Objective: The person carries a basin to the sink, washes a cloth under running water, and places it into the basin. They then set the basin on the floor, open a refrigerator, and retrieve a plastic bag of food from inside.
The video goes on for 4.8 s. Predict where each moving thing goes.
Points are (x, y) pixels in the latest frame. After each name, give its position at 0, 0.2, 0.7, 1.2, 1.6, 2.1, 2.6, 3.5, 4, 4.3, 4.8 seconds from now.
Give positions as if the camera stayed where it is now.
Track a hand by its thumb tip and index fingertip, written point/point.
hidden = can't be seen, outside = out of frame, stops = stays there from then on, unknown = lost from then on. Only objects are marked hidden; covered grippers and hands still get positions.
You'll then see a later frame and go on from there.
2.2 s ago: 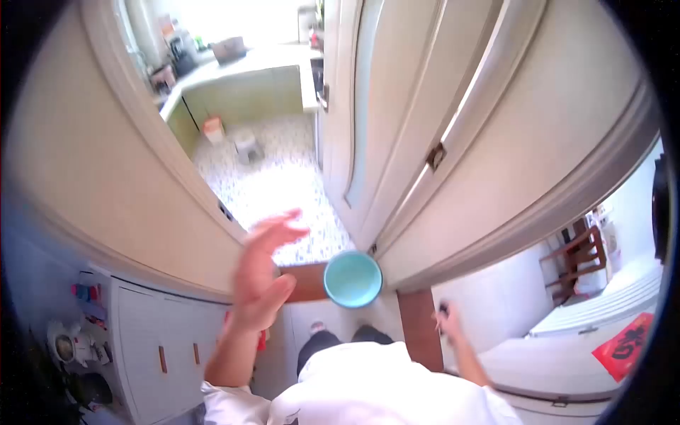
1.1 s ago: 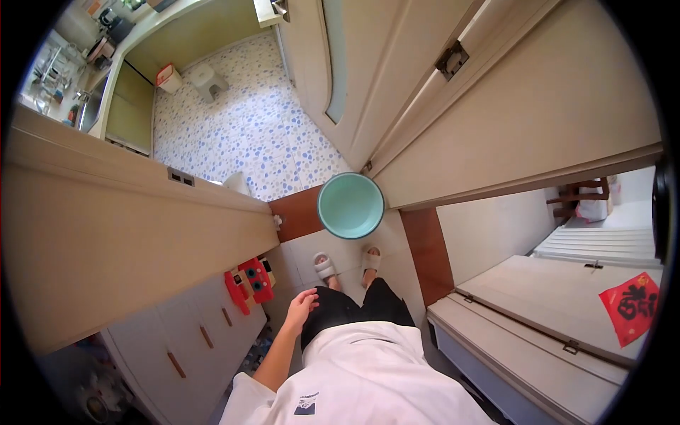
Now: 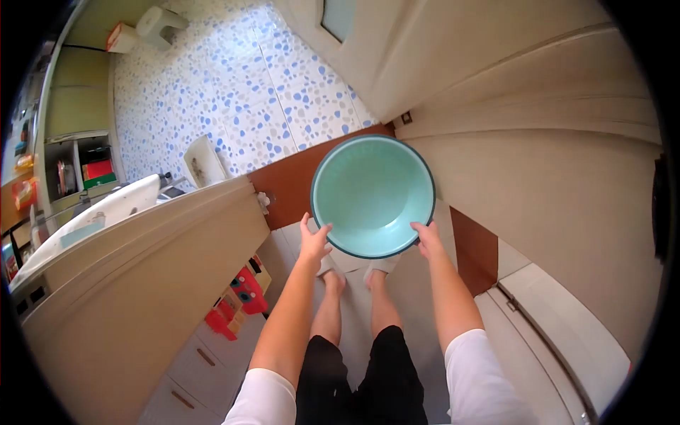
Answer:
teal plastic basin: (373, 197) (369, 200) (316, 248) (283, 260) (283, 249) (268, 266) (193, 300) hidden (49, 88) (36, 107) (26, 113)
dark blue cloth: hidden hidden hidden hidden hidden (391, 255) (415, 346) outside hidden hidden hidden
left hand: (330, 225)/(310, 217) (332, 229)/(324, 221) (287, 291)/(282, 277) (276, 302)/(271, 293) (274, 293)/(272, 285) (263, 323)/(257, 310) (197, 376)/(202, 360) (27, 132)/(38, 126) (44, 114)/(52, 113) (33, 124)/(37, 126) unknown
right hand: (411, 222)/(417, 215) (410, 225)/(413, 218) (407, 235)/(405, 233) (389, 210)/(394, 202) (385, 216)/(392, 214) (399, 263)/(405, 257) (455, 343)/(466, 308) unknown

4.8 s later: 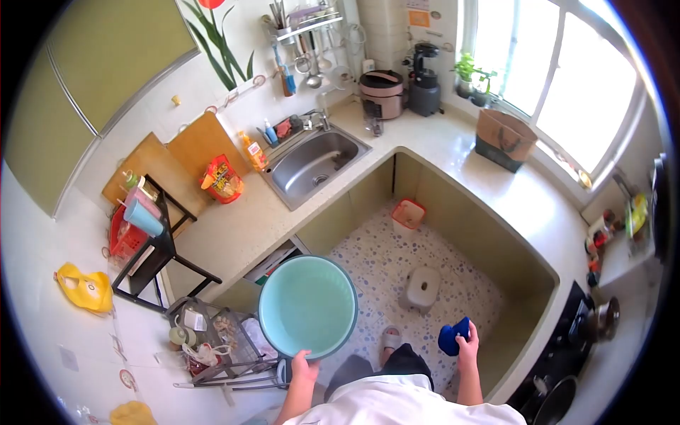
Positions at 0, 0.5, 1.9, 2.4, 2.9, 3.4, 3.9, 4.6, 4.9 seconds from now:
teal plastic basin: (308, 306) (289, 235) (281, 166) (275, 156) (281, 153) (272, 171) (247, 214) stops
dark blue cloth: (454, 336) (380, 188) (310, 136) (309, 127) (308, 124) (304, 125) (299, 128) (304, 138) (307, 146)
left hand: (307, 350)/(306, 345) (296, 268)/(293, 264) (284, 173)/(267, 178) (279, 163)/(261, 161) (281, 166)/(267, 155) (278, 180)/(267, 186) (266, 218)/(263, 225) (300, 151)/(307, 153) (304, 148)/(304, 148)
right hand: (457, 339)/(467, 321) (384, 189)/(385, 174) (317, 133)/(317, 132) (315, 127)/(314, 126) (315, 125)/(313, 123) (310, 125)/(309, 123) (307, 124)/(306, 123) (304, 141)/(302, 139) (323, 130)/(320, 124)

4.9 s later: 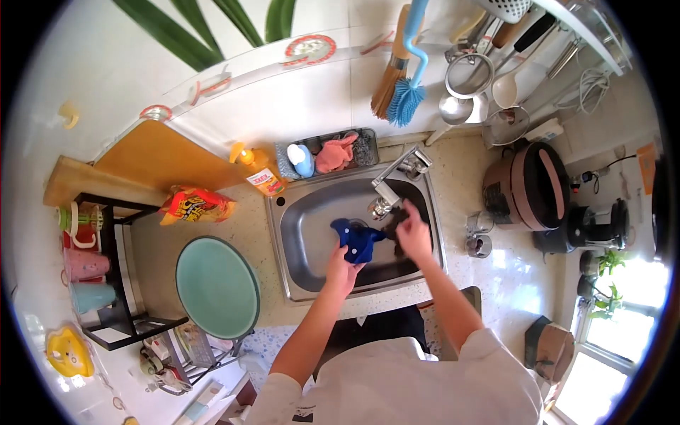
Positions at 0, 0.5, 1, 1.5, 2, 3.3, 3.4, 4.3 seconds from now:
dark blue cloth: (357, 240) (365, 225) (360, 236) (353, 231) (369, 242) (367, 241) (364, 243) (360, 218)
left hand: (347, 248)/(349, 235) (357, 229)/(358, 218) (352, 229)/(361, 228) (339, 228)/(353, 229) (358, 223)/(363, 229) (359, 220)/(357, 226) (357, 219)/(353, 226) (360, 221)/(356, 219)
right hand: (402, 226)/(407, 203) (393, 191)/(402, 166) (367, 219)/(352, 221) (360, 236)/(361, 236) (380, 222)/(371, 221) (374, 222)/(365, 224) (372, 226)/(362, 228) (371, 212)/(361, 210)

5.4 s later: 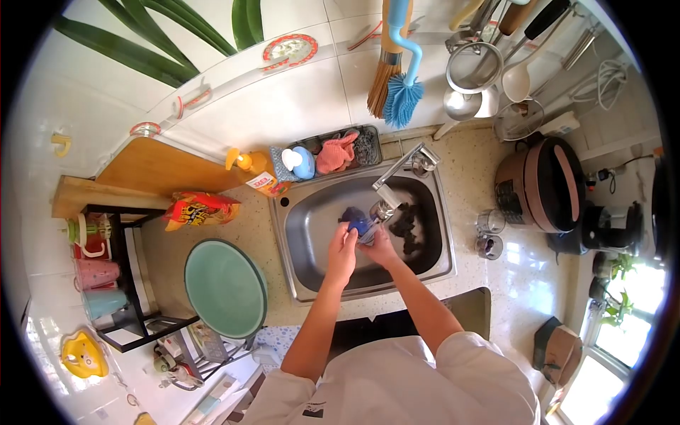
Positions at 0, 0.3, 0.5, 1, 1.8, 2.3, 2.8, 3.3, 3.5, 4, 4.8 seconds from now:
dark blue cloth: (357, 223) (345, 221) (344, 232) (369, 242) (368, 230) (367, 236) (370, 233) (371, 243) (367, 237) (365, 222) (357, 254)
left hand: (353, 231)/(357, 228) (320, 227)/(324, 221) (315, 236)/(318, 235) (346, 226)/(361, 222) (365, 222)/(362, 223) (350, 220)/(354, 220) (372, 232)/(369, 222) (358, 216)/(362, 225) (351, 218)/(361, 218) (351, 209)/(362, 204) (341, 239)/(355, 237)
right hand: (357, 245)/(365, 222) (369, 234)/(370, 224) (379, 233)/(375, 225) (389, 240)/(384, 234) (371, 226)/(368, 223) (380, 220)/(375, 219) (377, 217)/(368, 220) (381, 221)/(374, 223) (383, 219)/(374, 220) (395, 193)/(396, 183) (374, 235)/(363, 231)

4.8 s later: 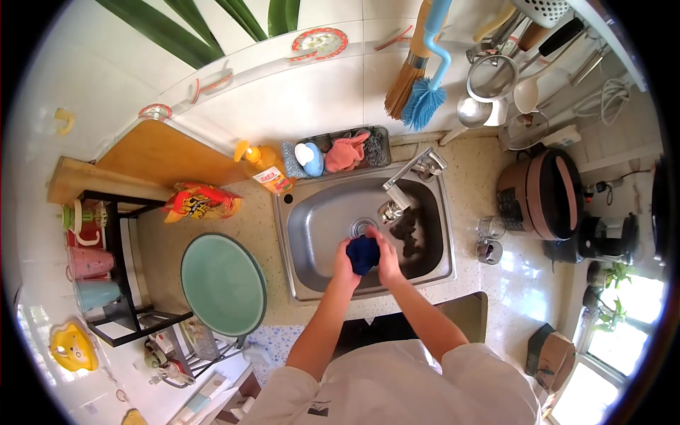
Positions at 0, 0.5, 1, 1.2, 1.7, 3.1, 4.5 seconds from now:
dark blue cloth: (362, 254) (353, 252) (352, 262) (351, 256) (360, 254) (325, 255) (343, 268)
left hand: (346, 239)/(361, 237) (341, 243)/(348, 252) (336, 246)/(340, 251) (343, 250)/(343, 243) (346, 241)/(345, 250) (331, 266)/(327, 243) (258, 275)/(268, 258)
right hand: (380, 235)/(369, 231) (359, 239)/(357, 248) (360, 242)/(357, 247) (364, 245)/(355, 242) (366, 246)/(358, 251) (345, 271)/(341, 266) (413, 255)/(411, 232)

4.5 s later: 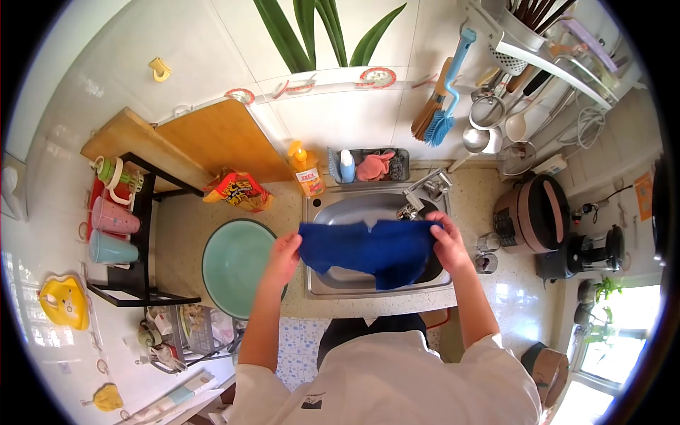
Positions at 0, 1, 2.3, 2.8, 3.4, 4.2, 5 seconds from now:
dark blue cloth: (368, 251) (323, 274) (274, 257) stops
dark gray crumpled rag: hidden hidden (406, 247) (419, 242) (420, 233) (271, 281) (137, 359)
left hand: (303, 241)/(310, 231) (266, 284)/(266, 279) (313, 264)/(308, 248) (335, 258)/(334, 242) (360, 291)/(361, 282) (252, 328)/(259, 324) (242, 311)/(242, 304)
right hand: (427, 235)/(426, 220) (365, 261)/(364, 251) (414, 263)/(416, 253) (420, 263)/(425, 251) (410, 255)/(413, 238) (299, 283)/(291, 253) (279, 288)/(290, 275)

